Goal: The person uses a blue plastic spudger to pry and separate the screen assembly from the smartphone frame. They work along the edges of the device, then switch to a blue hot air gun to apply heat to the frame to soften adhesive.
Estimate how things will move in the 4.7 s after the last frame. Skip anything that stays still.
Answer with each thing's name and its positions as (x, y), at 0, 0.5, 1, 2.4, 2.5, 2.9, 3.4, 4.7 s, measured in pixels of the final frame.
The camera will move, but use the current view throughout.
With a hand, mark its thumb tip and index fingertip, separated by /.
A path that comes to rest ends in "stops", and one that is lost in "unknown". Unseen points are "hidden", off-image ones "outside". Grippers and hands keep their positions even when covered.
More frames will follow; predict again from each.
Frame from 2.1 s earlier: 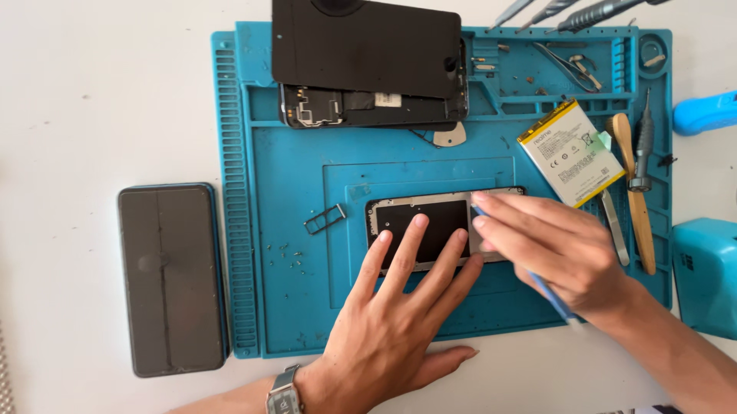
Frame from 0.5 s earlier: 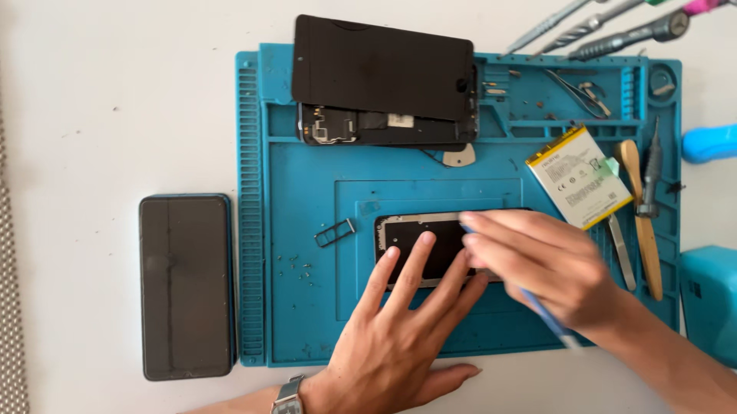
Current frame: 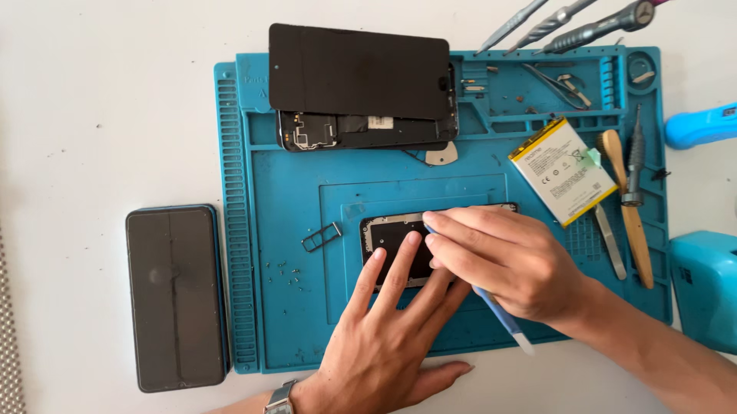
blue spudger with metal tips: (479, 290) (500, 293) (507, 295) (437, 290) (450, 294) (457, 286) (439, 283) (447, 265)
left hand: (471, 372)/(466, 276) (470, 377)/(470, 280) (469, 376)/(467, 279) (462, 379)/(454, 289) (461, 377)/(452, 286) (458, 377)/(454, 283) (459, 379)/(455, 286) (459, 373)/(459, 279)
right hand: (450, 258)/(446, 239) (473, 254)/(464, 240) (476, 253)/(466, 240) (415, 264)/(391, 241) (421, 262)/(394, 243) (425, 261)/(396, 241) (417, 264)/(382, 244) (422, 247)/(384, 236)

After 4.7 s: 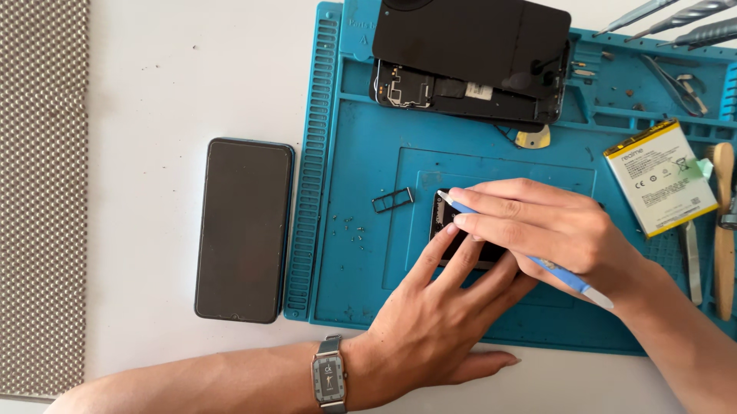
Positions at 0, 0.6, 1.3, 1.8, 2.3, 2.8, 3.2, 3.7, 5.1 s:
blue spudger with metal tips: (531, 256) (532, 246) (522, 263) (514, 267) (506, 276) (516, 270) (531, 272) (523, 265) (452, 209)
left hand: (509, 368)/(532, 273) (510, 370)/(535, 269) (507, 366)/(525, 274) (506, 365)/(521, 273) (512, 365)/(508, 273) (513, 367)/(518, 274) (513, 369)/(523, 277) (507, 368)/(526, 274) (509, 369)/(534, 270)
right hand: (501, 232)/(467, 213) (497, 228)/(465, 214) (494, 241)/(459, 214) (482, 244)/(456, 213) (474, 239)/(459, 213) (478, 242)/(459, 214) (491, 234)/(471, 207) (484, 235)/(461, 216) (461, 207)/(444, 195)

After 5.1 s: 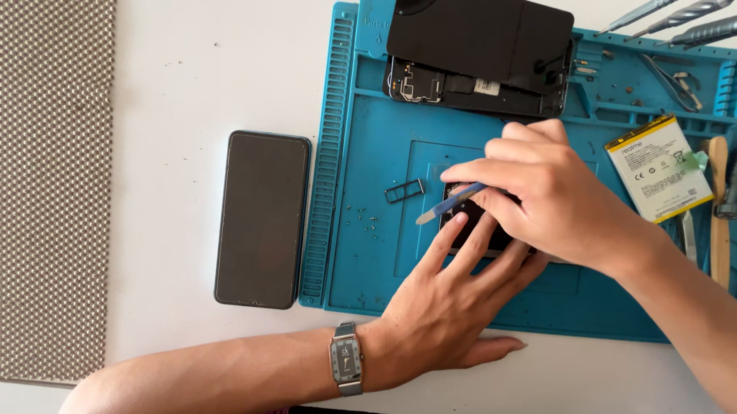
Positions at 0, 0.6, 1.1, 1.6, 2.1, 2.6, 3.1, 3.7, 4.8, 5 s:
blue spudger with metal tips: (463, 195) (505, 127) (588, 208) (546, 265) (533, 280) (606, 289) (663, 297) (604, 291) (648, 281) (603, 221)
left hand: (518, 353)/(544, 256) (523, 355)/(545, 261) (519, 354)/(545, 259) (523, 353)/(531, 261) (524, 352)/(518, 269) (525, 349)/(547, 256) (537, 347)/(555, 255) (535, 343)/(553, 249) (535, 349)/(555, 257) (534, 349)/(552, 256)
right hand: (472, 194)/(455, 183) (496, 135)/(500, 146) (517, 203)/(516, 178) (498, 233)/(487, 204) (507, 230)/(487, 200) (587, 242)/(566, 209) (646, 244)/(634, 218) (572, 234)/(563, 207) (621, 221)/(616, 202) (577, 198)/(580, 178)

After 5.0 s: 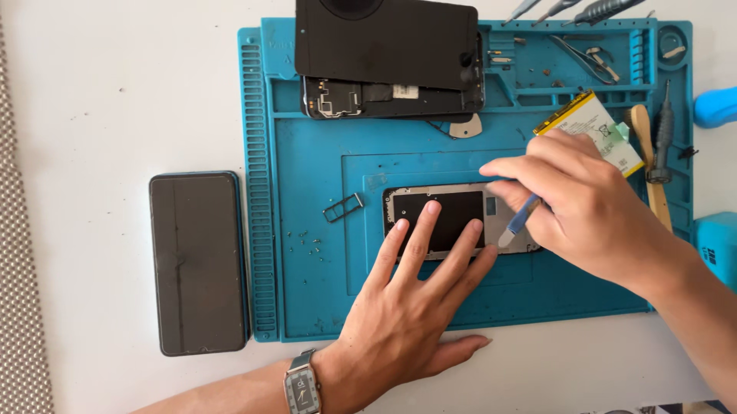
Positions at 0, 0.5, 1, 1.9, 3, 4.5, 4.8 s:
blue spudger with metal tips: (526, 210) (579, 178) (679, 218) (627, 302) (600, 290) (574, 274) (586, 273)
left hand: (490, 344)/(490, 251) (487, 345)/(491, 251) (488, 342)/(490, 251) (466, 289)/(472, 213) (516, 337)/(513, 237) (508, 334)/(508, 242) (507, 335)/(507, 242)
right hand: (501, 193)/(498, 173) (549, 156)/(554, 156) (619, 200)/(600, 189) (572, 252)/(571, 216) (558, 237)/(572, 225) (542, 222)/(559, 210) (546, 220)/(562, 211)

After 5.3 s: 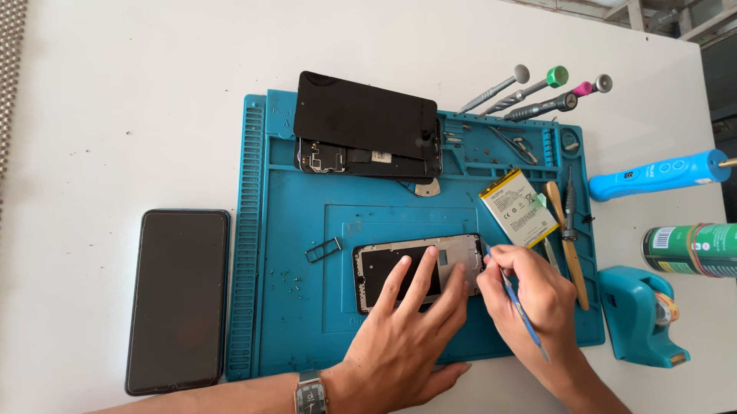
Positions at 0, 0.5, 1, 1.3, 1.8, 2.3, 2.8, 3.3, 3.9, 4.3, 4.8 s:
blue spudger with metal tips: (515, 301) (520, 297) (529, 295) (529, 289) (528, 288) (554, 287) (543, 286) (546, 282) (545, 278) (540, 278) (531, 283)
right hand: (487, 266)/(499, 257) (487, 261)/(498, 254) (489, 260)/(499, 252) (494, 263)/(495, 244) (492, 253)/(496, 243) (508, 247)/(504, 240) (501, 249)/(500, 240) (505, 246)/(503, 239) (503, 242)/(501, 235) (500, 243)/(501, 236) (497, 243)/(502, 238)

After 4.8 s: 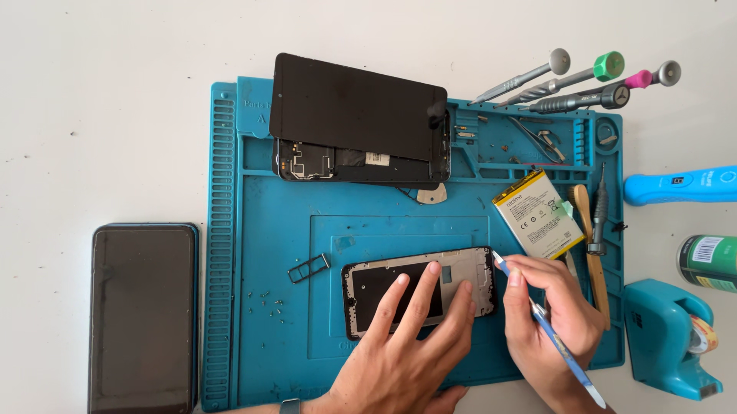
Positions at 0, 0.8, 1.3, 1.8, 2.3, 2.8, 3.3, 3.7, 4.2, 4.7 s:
blue spudger with metal tips: (548, 329) (545, 318) (546, 313) (543, 305) (543, 306) (561, 306) (569, 282) (604, 373) stops
silver and black phone frame: (419, 292) (417, 295) (417, 295) (419, 293) (419, 294) (417, 291) (402, 290) (389, 294) (416, 293) (430, 307)
blue electric tool with metal rod tip: (687, 186) (687, 186) (687, 186) (687, 186) (687, 186) (687, 186) (687, 186) (687, 186) (728, 339) (547, 411)
left hand: (465, 396)/(463, 312) (464, 395)/(463, 312) (468, 396)/(464, 313) (464, 393)/(465, 311) (466, 394)/(464, 312) (465, 393)/(464, 310) (452, 390)/(451, 309) (448, 383)/(437, 306) (460, 395)/(464, 313) (490, 394)/(486, 309)
right hand: (512, 270)/(519, 265) (513, 270)/(516, 264) (512, 269)/(516, 266) (511, 265)/(514, 257) (512, 267)/(517, 261) (516, 267)/(516, 261) (498, 269)/(532, 300) (629, 175)/(719, 168) (699, 300)/outside (525, 392)/(531, 336)

